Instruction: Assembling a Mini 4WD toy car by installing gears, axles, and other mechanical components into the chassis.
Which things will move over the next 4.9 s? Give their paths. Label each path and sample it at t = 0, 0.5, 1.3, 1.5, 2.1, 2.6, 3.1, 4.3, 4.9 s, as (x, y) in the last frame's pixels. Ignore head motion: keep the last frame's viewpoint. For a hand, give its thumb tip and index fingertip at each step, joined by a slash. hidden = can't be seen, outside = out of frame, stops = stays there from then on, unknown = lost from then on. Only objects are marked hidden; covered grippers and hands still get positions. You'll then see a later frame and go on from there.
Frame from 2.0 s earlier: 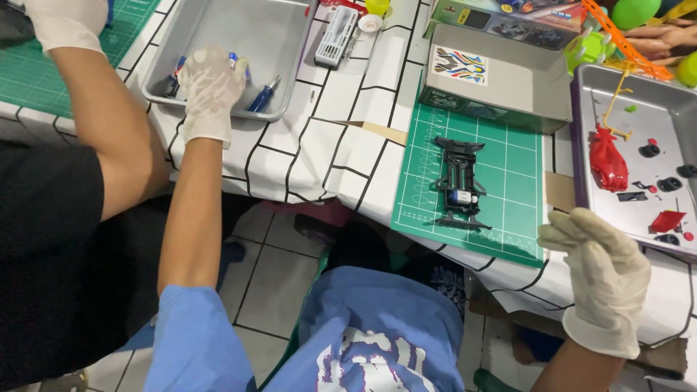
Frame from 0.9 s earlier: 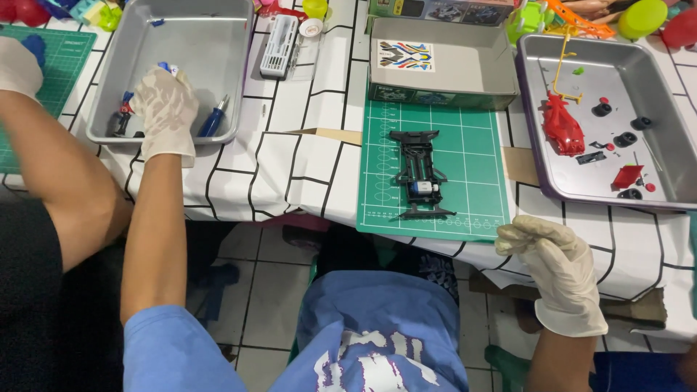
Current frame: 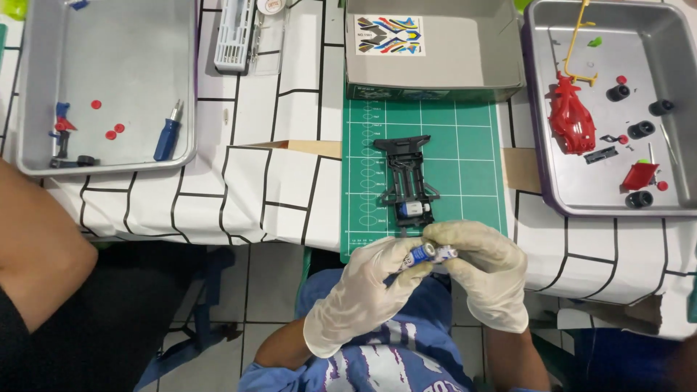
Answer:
blue and white AA battery: (444, 254) (447, 169) (427, 172) (422, 170) (418, 171) (413, 170) (413, 173) stops
blue and white AA battery: (417, 256) (393, 200) (380, 205) (380, 208) (385, 205) (393, 146) (395, 129) (400, 197) (421, 235)
left hand: (428, 262)/(432, 242) (433, 242)/(388, 166) (419, 245)/(392, 172) (416, 238)/(379, 206) (418, 238)/(391, 174) (374, 152)/(383, 144) (394, 160)/(385, 143) (399, 206)/(390, 216) (416, 249)/(406, 219)
right hand: (448, 257)/(446, 235) (449, 166)/(456, 150) (425, 163)/(431, 153) (419, 161)/(423, 149) (414, 162)/(420, 150) (412, 160)/(415, 151) (413, 163)/(413, 152) (499, 211)/(466, 166) (445, 259)/(449, 229)

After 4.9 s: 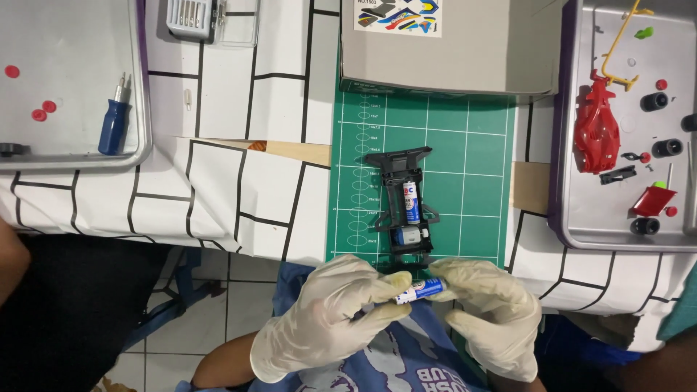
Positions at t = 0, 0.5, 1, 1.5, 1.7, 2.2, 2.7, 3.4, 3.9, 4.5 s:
black toy car chassis: (404, 208) (404, 208) (404, 208) (404, 208) (404, 208) (404, 208) (404, 208) (404, 208) (404, 208) (426, 219)
blue and white AA battery: (411, 201) (411, 201) (411, 201) (411, 201) (411, 201) (411, 201) (411, 201) (411, 201) (411, 201) (434, 212)
blue and white AA battery: (419, 291) (413, 265) (414, 216) (397, 208) (394, 208) (407, 208) (397, 205) (394, 204) (392, 204) (416, 215)
left hand: (412, 304)/(406, 280) (425, 287)/(403, 276) (435, 279)/(392, 221) (425, 274)/(380, 205) (426, 274)/(379, 207) (429, 272)/(378, 205) (429, 275)/(377, 204) (422, 276)/(379, 205) (421, 279)/(376, 209) (420, 302)/(387, 217)
right hand: (441, 310)/(450, 281) (427, 282)/(424, 258) (436, 240)/(425, 206) (397, 202)/(398, 183) (396, 203)/(394, 188) (410, 210)/(412, 201) (406, 224)/(395, 202) (399, 225)/(393, 206) (436, 196)/(423, 192) (424, 225)/(444, 205)

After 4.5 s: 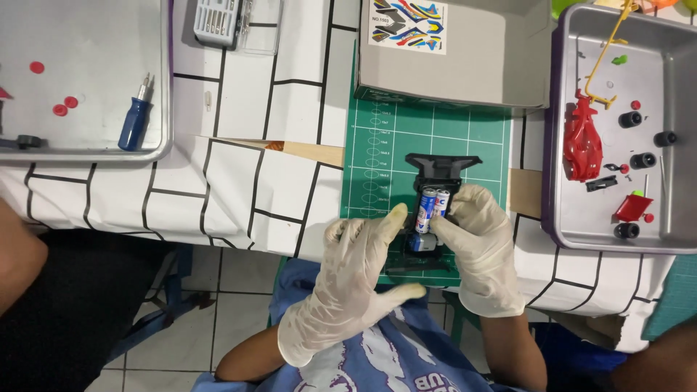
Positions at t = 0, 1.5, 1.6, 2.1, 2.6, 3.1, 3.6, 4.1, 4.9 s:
black toy car chassis: (431, 217) (367, 217) (371, 219) (371, 234) (376, 213) (391, 217) stops
blue and white AA battery: (440, 209) (366, 217) (368, 217) (366, 235) (377, 210) (403, 213) stops
blue and white AA battery: (425, 210) (350, 225) (351, 225) (355, 220) (359, 214) (389, 216) stops
blue-handled screwdriver: (137, 113) (137, 113) (137, 113) (133, 140) (291, 9) (457, 220) (465, 219) (468, 214) (466, 209)
left hand: (428, 293)/(400, 210) (370, 229)/(367, 205) (371, 228)/(369, 203) (359, 228)/(357, 181) (382, 214)/(385, 192) (409, 224)/(403, 208) (416, 223)/(410, 209) stops
right hand: (432, 219)/(450, 201) (430, 180)/(415, 178) (395, 148)/(365, 147) (151, 117)/(149, 132) outside (462, 222)/(459, 199) (479, 220)/(475, 204) (479, 217)/(470, 198) (482, 209)/(468, 190)

